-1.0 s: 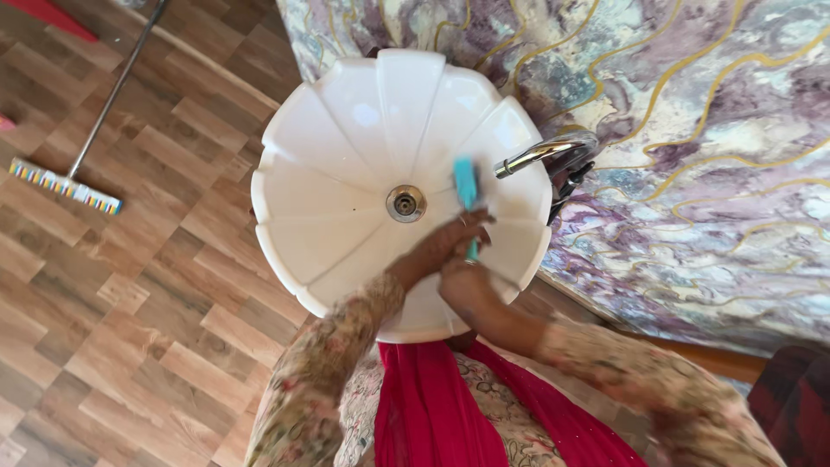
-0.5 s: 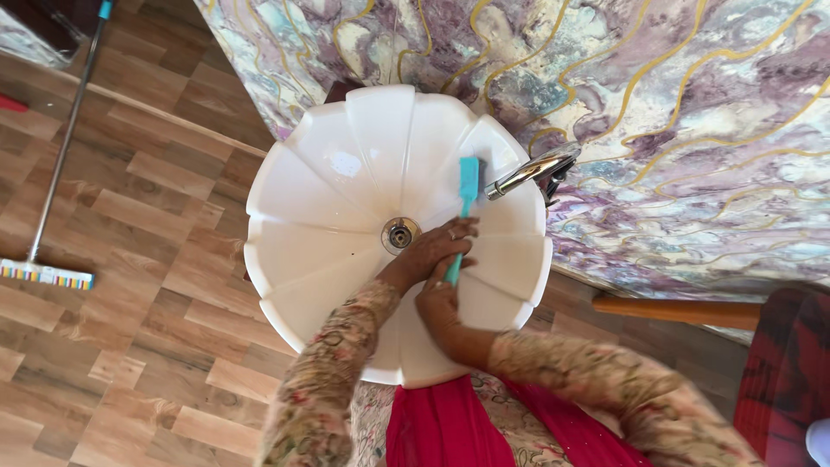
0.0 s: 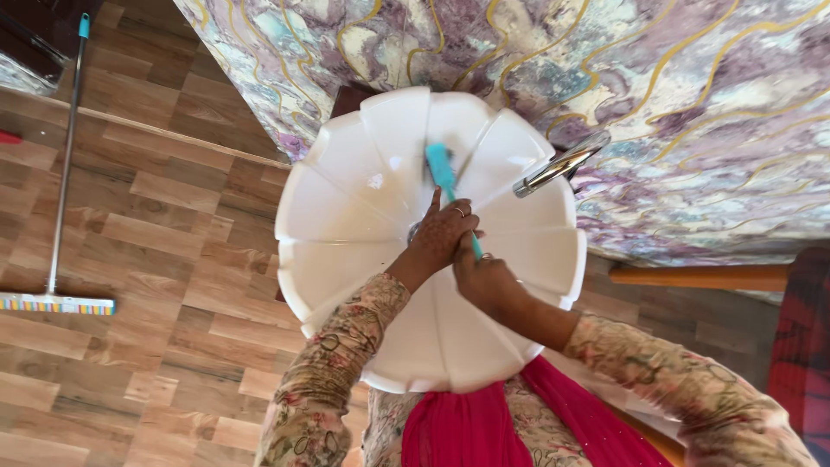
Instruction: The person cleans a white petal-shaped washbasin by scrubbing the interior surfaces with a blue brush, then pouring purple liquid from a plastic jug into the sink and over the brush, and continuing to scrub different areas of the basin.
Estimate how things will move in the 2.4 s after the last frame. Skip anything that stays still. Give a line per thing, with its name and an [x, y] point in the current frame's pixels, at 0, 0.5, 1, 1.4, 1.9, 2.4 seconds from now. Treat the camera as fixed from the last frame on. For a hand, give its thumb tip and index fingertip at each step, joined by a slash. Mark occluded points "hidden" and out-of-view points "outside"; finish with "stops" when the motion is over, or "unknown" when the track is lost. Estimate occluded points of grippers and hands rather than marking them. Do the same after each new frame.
blue scrub brush: [453, 198] [423, 218] [413, 234] [537, 368] [485, 278] [484, 272]
left hand: [481, 245]/[477, 240] [462, 252]/[459, 234] [447, 255]/[448, 250] [559, 379]/[562, 352] [495, 282]/[490, 281] [506, 274]/[500, 265]
right hand: [478, 272]/[474, 254] [495, 301]/[467, 262] [482, 293]/[458, 270] [600, 453]/[580, 446] [497, 316]/[512, 317] [509, 289]/[508, 304]

